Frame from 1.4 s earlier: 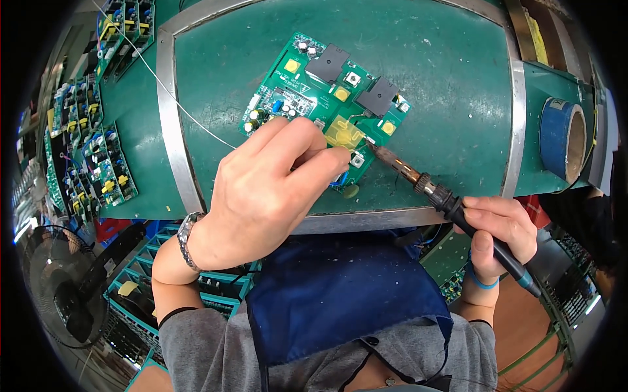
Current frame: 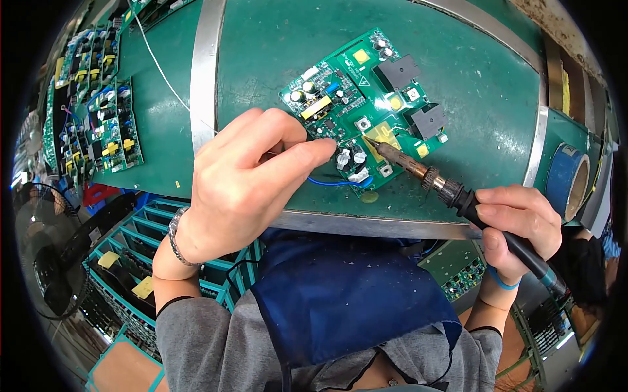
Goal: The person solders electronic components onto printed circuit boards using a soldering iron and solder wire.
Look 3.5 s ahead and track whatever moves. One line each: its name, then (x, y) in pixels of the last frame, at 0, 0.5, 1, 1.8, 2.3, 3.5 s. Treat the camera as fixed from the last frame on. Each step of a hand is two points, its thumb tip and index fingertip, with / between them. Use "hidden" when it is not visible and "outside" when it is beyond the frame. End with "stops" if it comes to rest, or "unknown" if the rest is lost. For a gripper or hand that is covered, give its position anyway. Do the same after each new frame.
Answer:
soldering iron: (469, 205) (446, 209) (487, 211) (483, 203) (475, 221) (568, 241)
solder wire: (191, 113) (207, 107) (218, 125) (234, 109) (229, 107) (284, 4)
green circuit board with yellow tape: (365, 110) (365, 110) (365, 110) (365, 110) (365, 110) (420, 142)
left hand: (305, 160)/(324, 145) (314, 155)/(334, 138) (329, 183)/(351, 169) (329, 173)/(364, 160) (331, 166)/(354, 153) (442, 104)/(438, 83)
right hand: (476, 228)/(483, 209) (454, 236)/(462, 213) (513, 238)/(510, 213) (497, 221)/(496, 201) (490, 245)/(493, 226) (568, 261)/(572, 249)

